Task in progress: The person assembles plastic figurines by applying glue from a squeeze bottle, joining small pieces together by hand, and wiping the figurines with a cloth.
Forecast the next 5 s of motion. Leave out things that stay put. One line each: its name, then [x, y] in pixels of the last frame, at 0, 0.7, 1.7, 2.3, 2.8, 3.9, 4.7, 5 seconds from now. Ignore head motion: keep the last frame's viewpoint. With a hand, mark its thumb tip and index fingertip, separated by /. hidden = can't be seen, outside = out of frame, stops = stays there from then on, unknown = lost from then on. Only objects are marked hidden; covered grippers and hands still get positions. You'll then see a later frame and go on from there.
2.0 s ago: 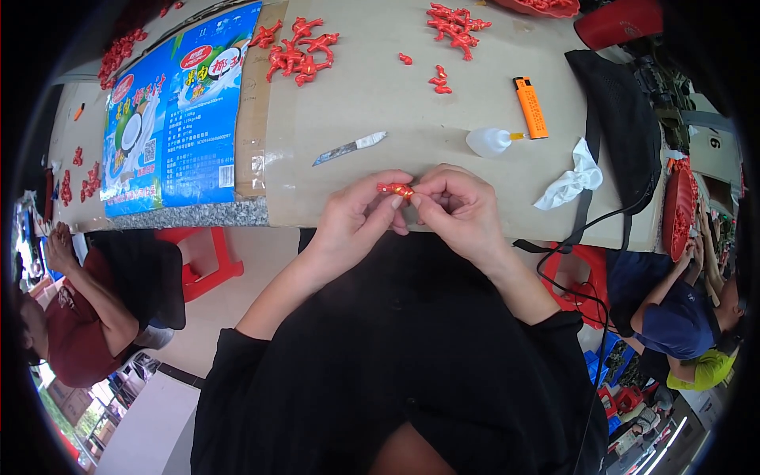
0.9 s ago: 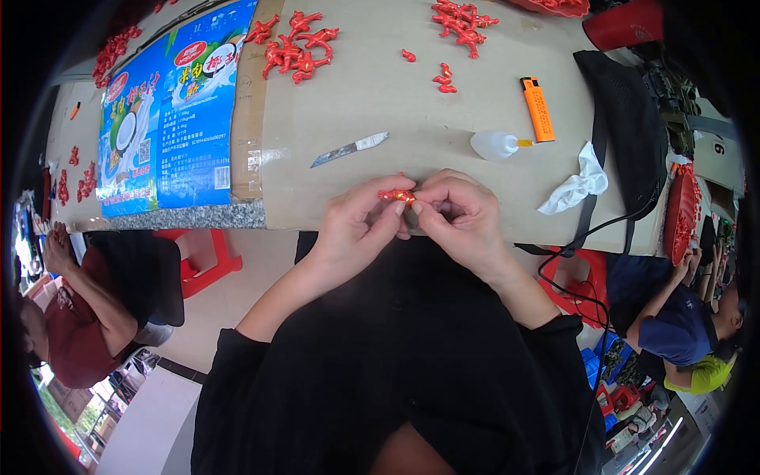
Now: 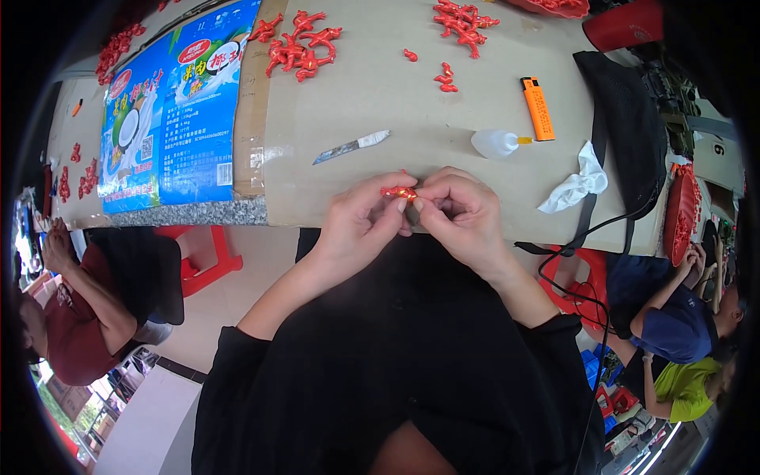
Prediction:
red plastic figurine: [401, 194] [402, 192] [403, 190] [403, 190] [403, 188] [409, 186] [398, 182] [390, 177]
right hand: [422, 203]/[421, 201] [422, 201]/[422, 201] [422, 202]/[424, 200] [422, 202]/[424, 200] [428, 195]/[426, 188] [430, 201]/[434, 184] [552, 180]/[562, 171] [556, 199]/[567, 195]

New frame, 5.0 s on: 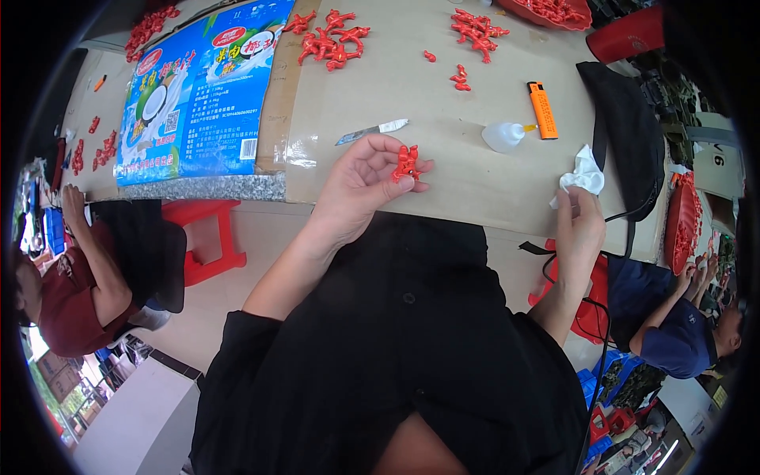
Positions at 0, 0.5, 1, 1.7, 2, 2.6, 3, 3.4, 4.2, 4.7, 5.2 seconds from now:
red plastic figurine: [406, 163] [406, 162] [415, 170] [419, 174] [412, 164] [407, 163] [409, 180] [399, 171] [406, 178] [398, 171] [400, 175]
white wiping cloth: [582, 177] [431, 192] [423, 182] [441, 184] [445, 197] [441, 204] [439, 218] [423, 215] [414, 211] stops
left hand: [413, 179]/[408, 153] [409, 182]/[410, 150] [416, 188]/[420, 154] [422, 195]/[425, 159] [414, 186]/[420, 156] [410, 182]/[413, 152] [418, 201]/[411, 163] [398, 195]/[403, 156] [396, 192]/[410, 170] [391, 185]/[403, 162] [397, 192]/[408, 169]
right hand: [559, 199]/[570, 196] [434, 179]/[428, 168] [432, 171]/[439, 159] [440, 174]/[445, 161] [448, 181]/[448, 172] [443, 176]/[446, 168] [432, 169]/[427, 163] [420, 175]/[418, 168] [409, 184]/[408, 170] [421, 181]/[421, 168] [415, 179]/[418, 174]

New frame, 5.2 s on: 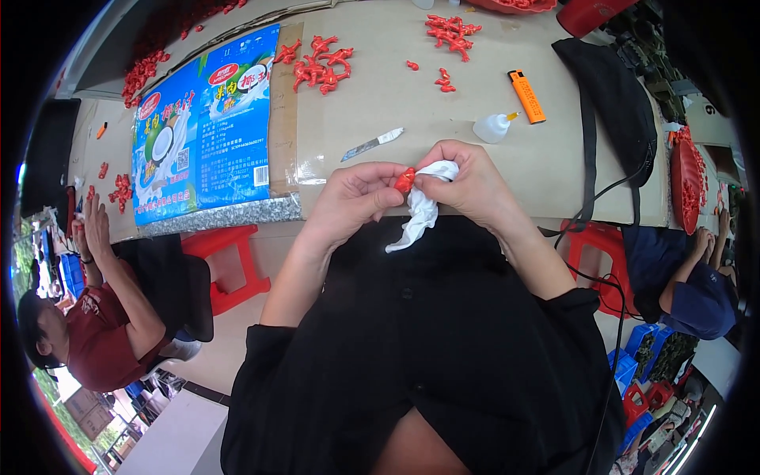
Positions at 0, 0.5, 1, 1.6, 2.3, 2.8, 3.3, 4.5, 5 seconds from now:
white wiping cloth: [422, 207] [417, 206] [416, 208] [413, 208] [437, 199] [438, 208] [438, 213] stops
left hand: [404, 196]/[411, 174] [405, 196]/[409, 171] [405, 196]/[410, 171] [403, 197]/[408, 172] [389, 177]/[401, 159] [396, 182]/[410, 166] [405, 184]/[416, 172] [413, 193]/[419, 180] [413, 192]/[418, 180]
right hand: [419, 182]/[421, 177] [418, 176]/[420, 174] [418, 177]/[420, 175] [416, 180]/[420, 174] [442, 165]/[436, 162] [427, 179]/[424, 168] [427, 186]/[425, 180] [430, 192]/[428, 192] [429, 192]/[427, 192]

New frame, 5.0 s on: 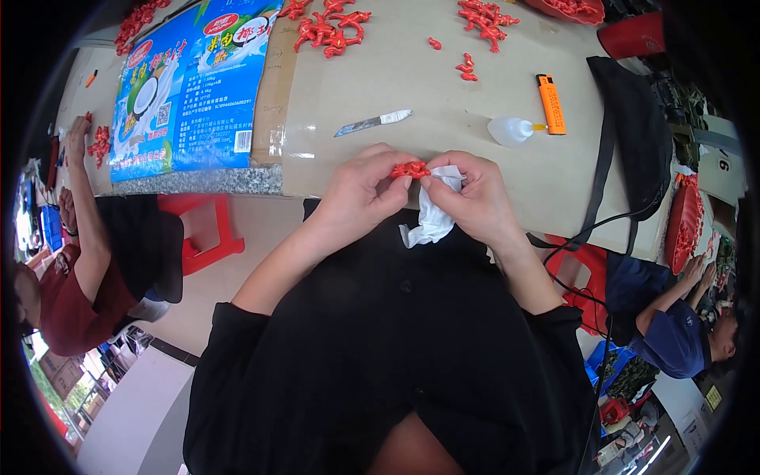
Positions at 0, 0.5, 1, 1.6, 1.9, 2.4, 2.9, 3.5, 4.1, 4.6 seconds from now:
red plastic figurine: [411, 170] [400, 151] [396, 137] [417, 124] [431, 122] [431, 123] [375, 52] [348, 69] [351, 64] [362, 58]
white wiping cloth: [433, 211] [483, 225] [574, 148] stops
left hand: [408, 181]/[417, 167] [403, 166]/[414, 141] [393, 144]/[406, 131] [412, 132]/[416, 115] [430, 146]/[429, 114] [415, 139]/[422, 112] [349, 59]/[370, 26] [326, 74]/[356, 43] [339, 64]/[364, 39] [363, 68]/[357, 51]
right hand: [426, 184]/[424, 183] [478, 189]/[475, 182] [578, 145]/[603, 119] [496, 143]/[527, 115] [493, 145]/[521, 117] [491, 144]/[520, 115] [492, 144]/[519, 114] [495, 141]/[520, 112] [530, 155]/[546, 124] [579, 153]/[590, 147]

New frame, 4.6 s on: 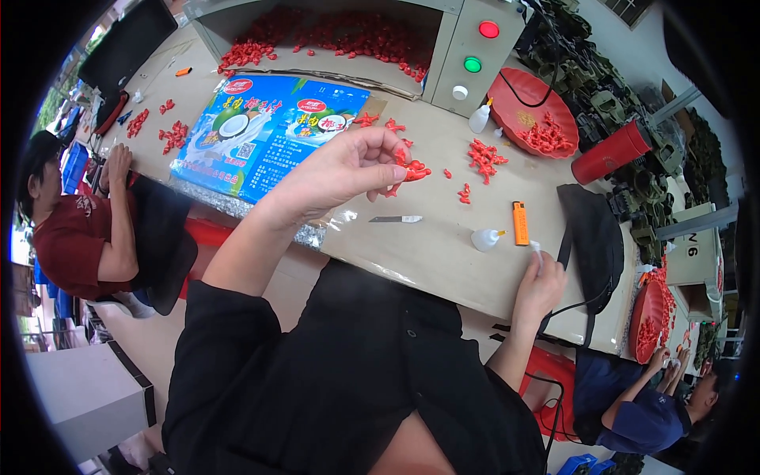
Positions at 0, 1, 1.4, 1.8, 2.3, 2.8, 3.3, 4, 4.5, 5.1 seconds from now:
red plastic figurine: [411, 172] [414, 218] [414, 227] [406, 238] [406, 243] [405, 247] [406, 236] [411, 241] stops
white wiping cloth: [536, 253] [435, 246] [435, 241] [433, 245] [431, 251] [429, 256] [437, 265] [435, 269] stops
left hand: [411, 177]/[409, 167] [416, 232]/[418, 210] [415, 240]/[418, 218] [405, 251]/[414, 229] [404, 258]/[412, 238] [402, 261]/[410, 246] [408, 249]/[416, 234] [408, 248]/[414, 235] [411, 253]/[418, 242] [411, 255]/[416, 241]
right hand: [540, 260]/[551, 255] [434, 229]/[437, 221] [425, 228]/[427, 223] [418, 243]/[420, 238] [415, 247]/[417, 249] [413, 252]/[418, 253] [421, 250]/[421, 247] [421, 254]/[420, 252] [424, 256]/[425, 250] [420, 254]/[420, 254]

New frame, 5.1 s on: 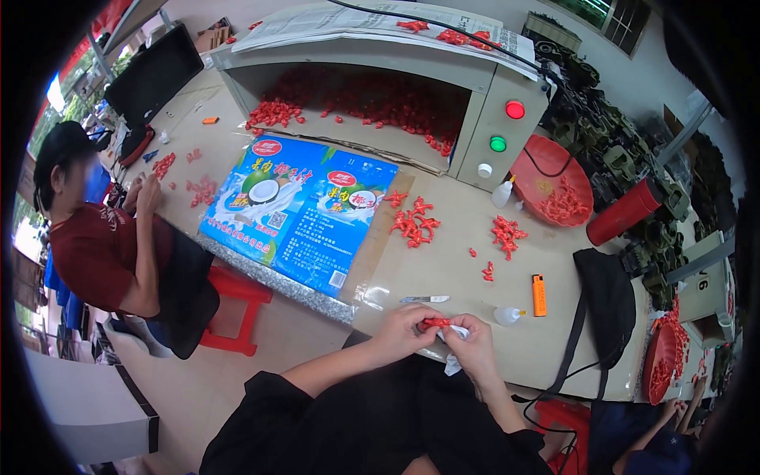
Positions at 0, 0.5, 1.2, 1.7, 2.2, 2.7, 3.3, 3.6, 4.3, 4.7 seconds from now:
red plastic figurine: [436, 322] [439, 314] [442, 317] [438, 320] [436, 322] [432, 306] [443, 331] [442, 308] [514, 238] [547, 215]
white wiping cloth: [454, 346] [464, 348] [465, 345] [460, 347] [458, 349] [463, 350] [461, 347] [527, 356] [570, 331] [570, 331]
left hand: [437, 332]/[442, 318] [439, 320]/[440, 299] [440, 325]/[445, 310] [434, 328]/[440, 314] [433, 331]/[438, 317] [432, 308]/[435, 301] [444, 325]/[449, 329] [436, 304]/[441, 304] [515, 241]/[509, 232] [541, 237]/[540, 222]
right hand: [445, 330]/[445, 330] [460, 328]/[455, 322] [454, 326]/[452, 324] [448, 329]/[448, 329] [446, 328]/[447, 331] [464, 327]/[460, 318] [456, 328]/[457, 325] [520, 342]/[529, 335] [492, 326]/[512, 310] [499, 329]/[512, 316]

